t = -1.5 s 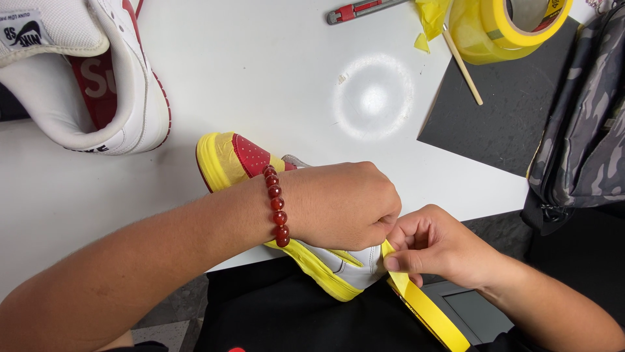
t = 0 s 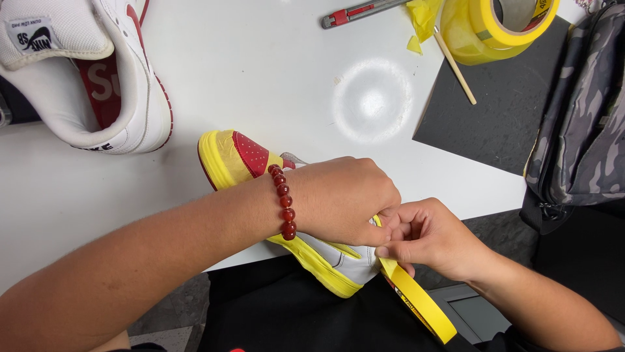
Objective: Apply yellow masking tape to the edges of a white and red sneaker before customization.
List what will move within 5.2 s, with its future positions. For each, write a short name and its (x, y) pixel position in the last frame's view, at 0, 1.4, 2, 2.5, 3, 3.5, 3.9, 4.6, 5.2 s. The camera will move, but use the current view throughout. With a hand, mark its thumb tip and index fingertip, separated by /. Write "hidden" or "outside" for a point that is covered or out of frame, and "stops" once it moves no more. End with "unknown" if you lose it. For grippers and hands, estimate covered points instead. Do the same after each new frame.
white and red sneaker masked with yellow tape: (301, 233) (305, 231) (276, 182) (296, 231) (295, 239) (294, 227) (288, 238) (287, 247) (298, 243)
narrow yellow masking tape roll: (420, 303) (420, 304) (412, 306) (410, 299) (414, 301) (419, 296) (414, 289) (420, 281) (421, 278)
left hand: (380, 236)/(365, 225) (377, 225)/(375, 220) (389, 257)/(384, 257) (363, 195)/(372, 183) (358, 214)/(358, 207) (355, 217)/(359, 220) (356, 232)/(353, 224) (365, 245)/(350, 235) (360, 245)/(340, 236)
right hand: (383, 254)/(387, 253) (380, 253)/(381, 249) (290, 181)/(276, 172) (372, 245)/(364, 241) (368, 252)/(385, 254) (371, 250)/(370, 249) (365, 247)/(368, 246) (368, 243)/(356, 237) (372, 245)/(364, 247)

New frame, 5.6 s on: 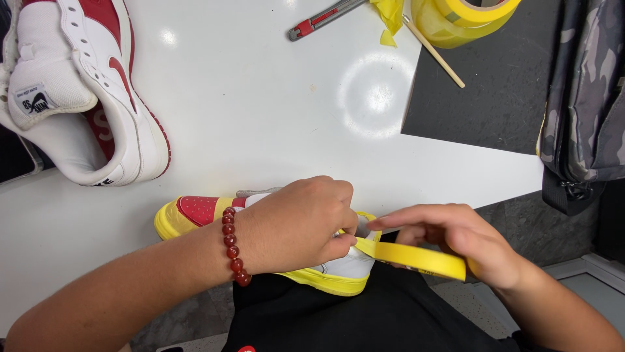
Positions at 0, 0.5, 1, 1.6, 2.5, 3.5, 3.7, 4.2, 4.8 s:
white and red sneaker masked with yellow tape: (278, 244) (285, 244) (286, 245) (282, 248) (278, 244) (278, 246) (277, 246) (284, 268) (280, 281)
narrow yellow masking tape roll: (420, 261) (418, 264) (416, 244) (415, 238) hidden (423, 261) (420, 260) (407, 263) (404, 255)
left hand: (347, 241)/(338, 238) (340, 243)/(332, 241) (344, 245)/(344, 240) (336, 257)/(337, 252) (333, 247)/(333, 246) (339, 251)/(328, 248) (337, 255)/(327, 248) (310, 276)/(302, 272) (308, 271)/(294, 274)
right hand: (438, 228)/(383, 231) (415, 281)/(396, 241) (418, 264)/(365, 238) (377, 255)/(372, 246) (351, 251)/(361, 245) (346, 259)/(357, 256) (344, 255)/(351, 253) (332, 271)/(328, 263) (331, 267)/(334, 262)

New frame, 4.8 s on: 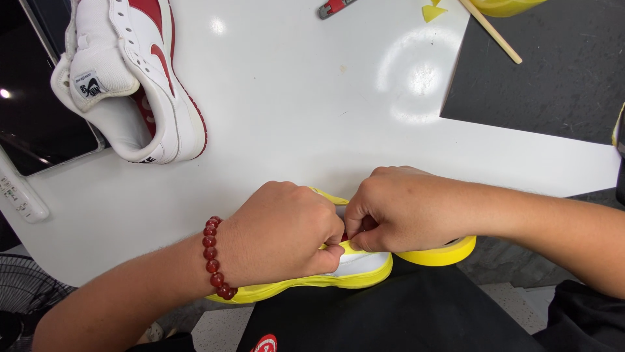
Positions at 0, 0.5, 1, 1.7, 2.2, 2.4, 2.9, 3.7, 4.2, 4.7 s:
narrow yellow masking tape roll: (435, 246) (432, 224) (429, 233) (433, 237) (427, 237) (427, 238) (432, 241) (432, 242) (425, 231) (410, 219)
left hand: (330, 252)/(317, 253) (326, 235)/(316, 230) (334, 244)/(317, 232) (338, 246)/(322, 237) (334, 234)/(327, 240) (329, 236)/(326, 243) (340, 240)/(327, 236) (332, 240)/(319, 244) (339, 238)/(326, 237) (338, 239)/(326, 238)
right hand: (354, 251)/(358, 247) (363, 235)/(355, 232) (370, 238)/(372, 223) (380, 233)/(372, 222) (376, 233)/(371, 224) (374, 232)/(371, 224) (370, 233)/(373, 226) (362, 234)/(371, 228) (363, 231)/(373, 218) (375, 229)/(371, 218)

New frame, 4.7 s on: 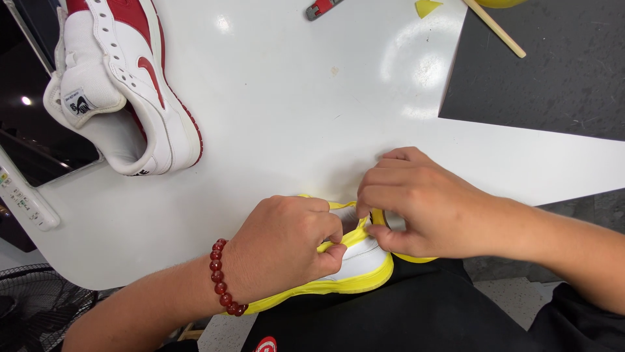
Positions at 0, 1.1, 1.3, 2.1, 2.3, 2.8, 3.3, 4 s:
narrow yellow masking tape roll: (410, 230) (417, 192) (410, 185) (409, 191) (410, 194) (413, 192) (416, 186) (410, 181)
left hand: (337, 249)/(326, 247) (337, 255)/(326, 248) (335, 253)/(326, 252) (335, 252)/(327, 254) (334, 253)/(328, 253) (341, 251)/(326, 252) (353, 246)/(336, 244) (352, 246)/(345, 242)
right hand: (374, 240)/(370, 228) (400, 234)/(363, 208) (387, 227)/(358, 207) (394, 237)/(368, 229) (394, 241)/(365, 233) (393, 234)/(370, 228) (394, 225)/(379, 220) (389, 224)/(370, 214)

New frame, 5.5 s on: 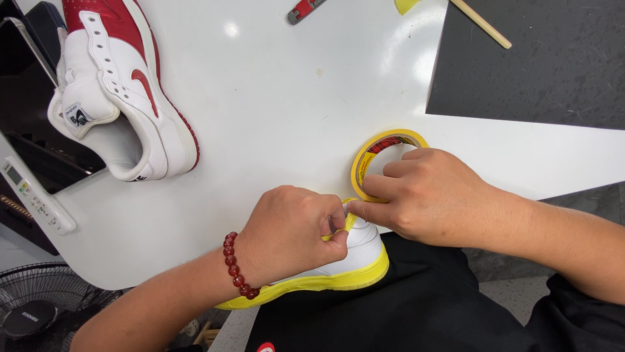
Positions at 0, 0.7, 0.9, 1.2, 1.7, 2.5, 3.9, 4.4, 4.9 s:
narrow yellow masking tape roll: (391, 168) (395, 165) (397, 165) (394, 162) (396, 161) (392, 163) (417, 174) (429, 185) (421, 180)
left hand: (339, 233)/(333, 230) (347, 228)/(338, 232) (347, 231)/(339, 233) (345, 230)/(337, 230) (350, 225)/(336, 230) (352, 229)/(342, 231) (345, 236)/(341, 231) (343, 237)/(341, 238) (345, 242)/(342, 238)
right hand: (375, 215)/(353, 205) (382, 214)/(350, 207) (381, 219)/(353, 210) (386, 213)/(349, 206) (389, 209)/(348, 203) (383, 212)/(351, 209) (393, 225)/(363, 209) (405, 235)/(368, 211) (401, 227)/(367, 206)

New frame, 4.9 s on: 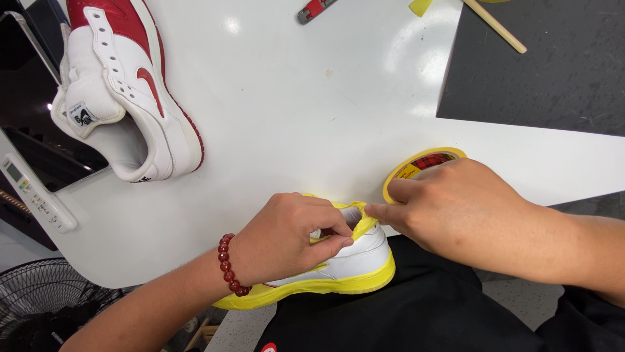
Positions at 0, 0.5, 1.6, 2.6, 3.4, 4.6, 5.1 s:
white and red sneaker masked with yellow tape: (312, 264) (315, 267) (319, 270) (323, 267) (324, 266) (326, 263) (298, 205)
narrow yellow masking tape roll: (426, 181) (420, 176) (412, 168) (409, 165) (407, 162) (415, 166) (414, 206)
left hand: (348, 243)/(345, 240) (350, 240)/(340, 242) (351, 240)/(336, 244) (352, 246)/(353, 236) (350, 241)/(354, 240) (374, 254)/(357, 227) (334, 280)/(340, 273)
right hand: (404, 229)/(369, 206) (405, 225)/(365, 199) (399, 216)/(359, 202) (380, 220)/(381, 212) (369, 212)/(376, 201) (373, 216)/(379, 204) (384, 275)/(363, 266)

